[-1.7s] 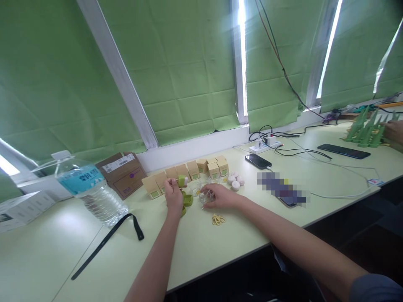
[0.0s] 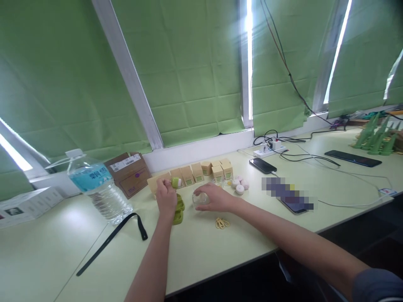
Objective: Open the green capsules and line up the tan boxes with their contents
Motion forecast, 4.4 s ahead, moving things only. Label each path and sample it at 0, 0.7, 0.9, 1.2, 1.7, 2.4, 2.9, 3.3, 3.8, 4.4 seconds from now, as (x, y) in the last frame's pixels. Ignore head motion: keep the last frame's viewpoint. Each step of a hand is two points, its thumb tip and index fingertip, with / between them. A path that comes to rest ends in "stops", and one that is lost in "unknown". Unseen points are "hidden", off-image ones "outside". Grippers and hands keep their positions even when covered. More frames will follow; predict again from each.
green capsule: hidden (175, 183) (177, 183) (187, 184) (189, 186) (190, 186) (196, 186) (205, 189) (205, 187) (201, 187)
pale pink round insert: hidden (180, 182) (182, 183) hidden hidden hidden hidden hidden (210, 187) (207, 190)
clear plastic cup with yellow spot: (200, 199) (191, 192) (192, 193) (192, 193) (192, 193) (192, 193) hidden hidden hidden hidden
right hand: (197, 210)/(194, 195) (191, 198)/(187, 187) (198, 195)/(196, 193) (208, 204)/(201, 201) (205, 204)/(200, 196) (206, 205)/(201, 200) (209, 201)/(201, 191) (203, 199)/(207, 195) (205, 192)/(206, 187) (204, 194)/(203, 185)

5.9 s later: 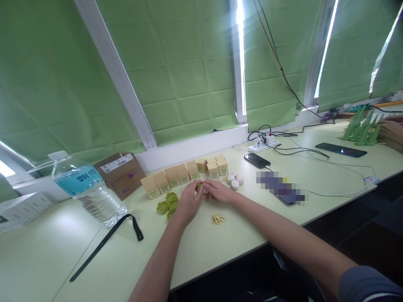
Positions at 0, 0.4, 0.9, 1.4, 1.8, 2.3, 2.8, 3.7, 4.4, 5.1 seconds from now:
right hand: (203, 183)/(198, 189) (204, 185)/(198, 189) (204, 187)/(200, 192) (205, 191)/(201, 191) (207, 192)/(203, 190) (207, 192)/(202, 188) (204, 186)/(202, 190) (203, 183)/(201, 189) (205, 188)/(202, 188) (204, 188)/(201, 188)

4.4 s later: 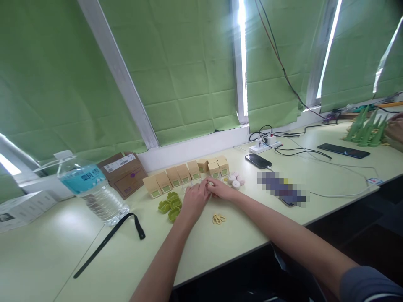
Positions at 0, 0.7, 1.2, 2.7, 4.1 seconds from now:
pale pink round insert: hidden hidden (208, 186) (208, 181) (241, 179)
left hand: (208, 191)/(207, 183) (205, 188)/(208, 183) (210, 191)/(209, 179) (203, 189)/(199, 181) (203, 190)/(200, 180)
right hand: (206, 188)/(203, 188) (206, 188)/(202, 188) (209, 184)/(203, 184) (208, 184)/(206, 177) (242, 169)/(240, 170)

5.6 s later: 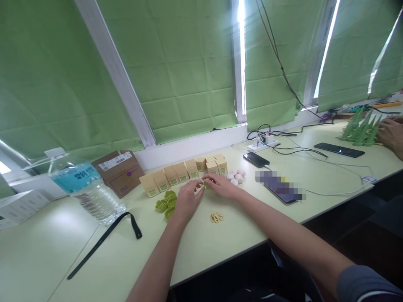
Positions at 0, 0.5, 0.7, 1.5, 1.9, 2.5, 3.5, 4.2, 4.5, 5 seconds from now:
left hand: (204, 188)/(204, 185) (202, 188)/(202, 185) (202, 188)/(202, 188) (201, 188)/(202, 192) (202, 189)/(202, 193) (201, 190)/(200, 194) (202, 190)/(202, 193) (204, 191)/(205, 178) (205, 192)/(207, 179) (206, 192)/(208, 179)
right hand: (205, 180)/(202, 180) (206, 180)/(202, 180) (206, 180)/(202, 180) (205, 182)/(202, 182) (205, 182)/(202, 183) (204, 185)/(201, 184) (203, 186)/(201, 182) (206, 181)/(204, 179) (207, 187)/(204, 187) (208, 187)/(208, 188)

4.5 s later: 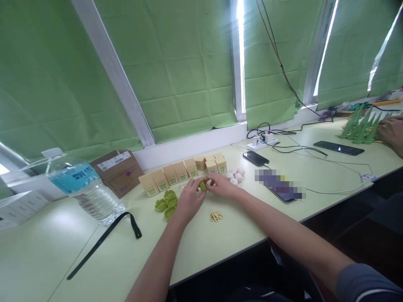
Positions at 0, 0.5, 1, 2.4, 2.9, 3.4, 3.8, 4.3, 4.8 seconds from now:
green capsule: (203, 186) (203, 185) (203, 184) (200, 182) (200, 183) (200, 182) (192, 177) (170, 185) (174, 191)
yellow plastic link: hidden hidden hidden (220, 206) (218, 211) (212, 217) stops
left hand: (204, 191)/(206, 178) (205, 191)/(207, 178) (205, 191)/(207, 179) (201, 190)/(201, 177) (201, 190)/(201, 177) (202, 190)/(201, 177) (193, 183)/(192, 171) (173, 185)/(173, 184) (175, 190)/(174, 194)
right hand: (206, 186)/(203, 186) (207, 186)/(207, 187) (208, 186)/(208, 186) (221, 209)/(219, 209) (221, 210)/(219, 209) (216, 206)/(216, 205) (209, 201)/(210, 201) stops

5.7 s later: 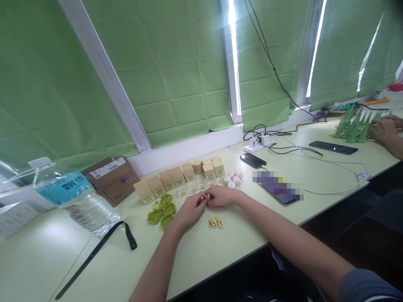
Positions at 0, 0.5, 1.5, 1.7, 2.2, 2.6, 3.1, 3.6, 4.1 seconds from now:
small tan box: (198, 168) (198, 168) (193, 161) (190, 157) (205, 194) (202, 187) (202, 189) (203, 188) (200, 188)
left hand: (206, 200)/(208, 204) (203, 204)/(208, 206) (202, 205)/(207, 206) (202, 202)/(206, 196) (209, 205)/(204, 183) (201, 198)/(199, 180) (201, 197)/(199, 180) (204, 192)/(200, 179) (200, 191)/(198, 181)
right hand: (210, 205)/(206, 205) (206, 175)/(207, 178) (192, 161)/(192, 156) (192, 153)/(193, 150) (203, 188)/(200, 187) (198, 197)/(199, 175) (200, 194)/(198, 178) (203, 193)/(199, 178) (200, 196)/(198, 175)

